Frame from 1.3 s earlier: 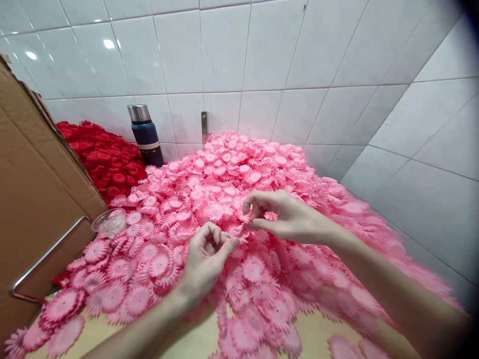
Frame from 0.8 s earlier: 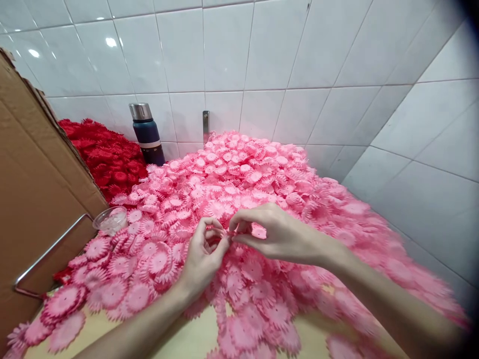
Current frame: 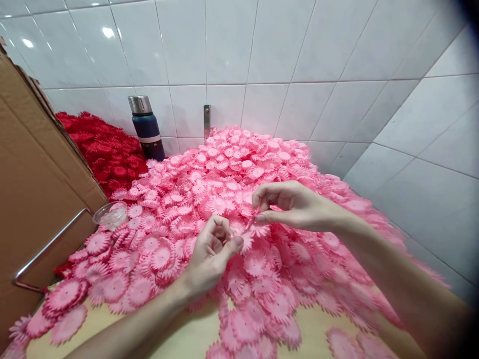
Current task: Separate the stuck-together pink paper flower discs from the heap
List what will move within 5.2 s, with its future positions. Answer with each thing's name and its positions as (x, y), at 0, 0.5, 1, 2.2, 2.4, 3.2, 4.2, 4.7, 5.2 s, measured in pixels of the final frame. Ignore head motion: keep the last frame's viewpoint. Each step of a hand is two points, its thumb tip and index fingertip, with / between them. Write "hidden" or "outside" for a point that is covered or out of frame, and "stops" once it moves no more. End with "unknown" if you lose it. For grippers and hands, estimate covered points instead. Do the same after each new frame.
stack of pink paper flower discs: (248, 230) (239, 229) (263, 232) (249, 239) (257, 240) (238, 221) (270, 318) (322, 234) hidden
left hand: (244, 234)/(231, 238) (244, 237)/(232, 226) (250, 239)/(239, 245) (253, 245)/(244, 246) (256, 247)/(251, 245) (240, 226)/(232, 226) unknown
right hand: (255, 221)/(257, 214) (250, 230)/(252, 228) (268, 223)/(274, 218) (255, 239)/(254, 234) (263, 234)/(268, 230) (239, 216)/(251, 231) (274, 308)/(285, 334) (327, 243)/(303, 230) (241, 238)/(258, 244)

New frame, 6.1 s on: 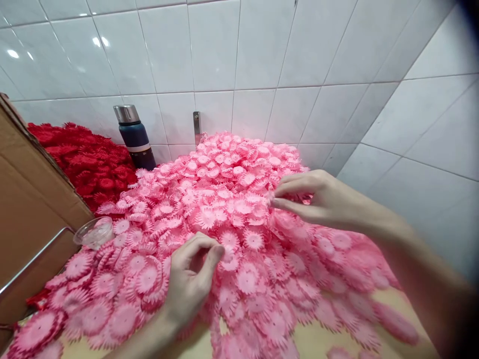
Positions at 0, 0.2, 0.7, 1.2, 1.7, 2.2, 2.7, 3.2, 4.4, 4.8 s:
stack of pink paper flower discs: hidden hidden (227, 235) (223, 242) (233, 245) (228, 238) (231, 239) (230, 237) (227, 239) hidden
left hand: (221, 247)/(225, 259) (234, 256)/(238, 254) (227, 246)/(224, 241) (222, 243)/(230, 254) (227, 244)/(228, 248) (225, 243)/(226, 248) (227, 246)/(229, 246) (223, 244)/(225, 251) (225, 244)/(212, 246) (219, 248)/(211, 253)

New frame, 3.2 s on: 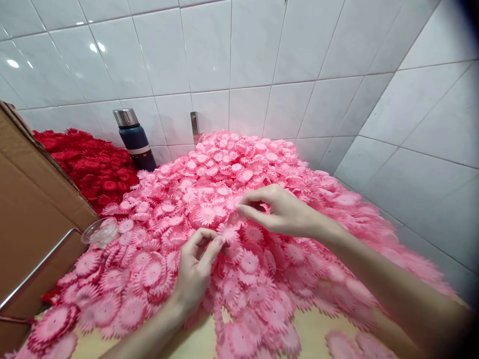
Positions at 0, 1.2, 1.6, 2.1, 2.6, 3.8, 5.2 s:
stack of pink paper flower discs: hidden hidden hidden hidden (223, 234) (229, 232) (229, 244)
left hand: (223, 238)/(225, 245) (224, 238)/(213, 240) (219, 241)/(212, 246) (230, 240)/(232, 249) (231, 240)/(231, 246) (227, 236)/(230, 249) (228, 241)/(228, 261)
right hand: (240, 211)/(246, 224) (229, 217)/(254, 227) (263, 172)/(277, 189) (245, 219)/(238, 212) (223, 239)/(234, 230) (232, 229)/(228, 230) (228, 229)/(226, 232)

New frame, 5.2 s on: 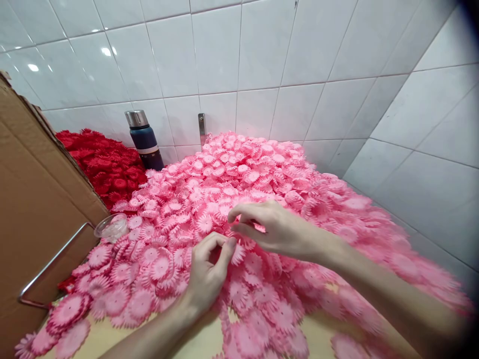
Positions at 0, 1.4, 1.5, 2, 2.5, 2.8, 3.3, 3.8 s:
stack of pink paper flower discs: (235, 242) (233, 235) (233, 235) (232, 241) (233, 238) (235, 235) (236, 234) (231, 232)
left hand: (234, 239)/(233, 259) (229, 238)/(229, 238) (229, 239)/(229, 240) (242, 248)/(241, 251) (237, 243)/(239, 255) (222, 243)/(223, 257) (228, 241)/(226, 254) (229, 236)/(231, 248)
right hand: (235, 227)/(233, 230) (235, 237)/(235, 227) (233, 237)/(236, 227) (230, 243)/(240, 238) (229, 245)/(231, 237) (236, 218)/(243, 212) (239, 219)/(247, 212) (236, 237)/(233, 231)

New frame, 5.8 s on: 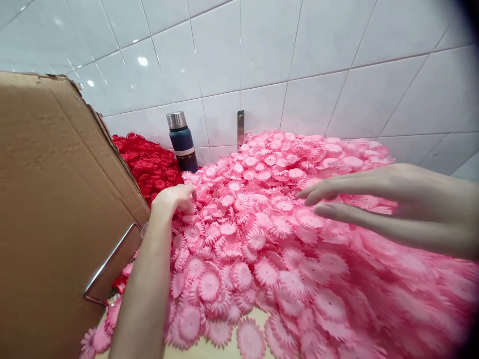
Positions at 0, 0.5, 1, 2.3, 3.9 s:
heap of pink paper flower discs: (273, 224) (273, 224) (273, 224) (281, 229) (275, 212)
left hand: (193, 209)/(199, 198) (217, 175)/(218, 169) (201, 201)/(208, 196) (208, 186)/(214, 179) (203, 186)/(211, 183)

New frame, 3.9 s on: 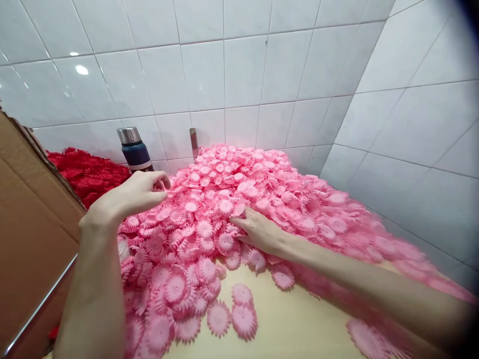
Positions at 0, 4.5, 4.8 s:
left hand: (163, 196)/(170, 194) (170, 195)/(175, 192) (174, 197)/(179, 192)
right hand: (235, 234)/(231, 228) outside (283, 238)/(275, 240)

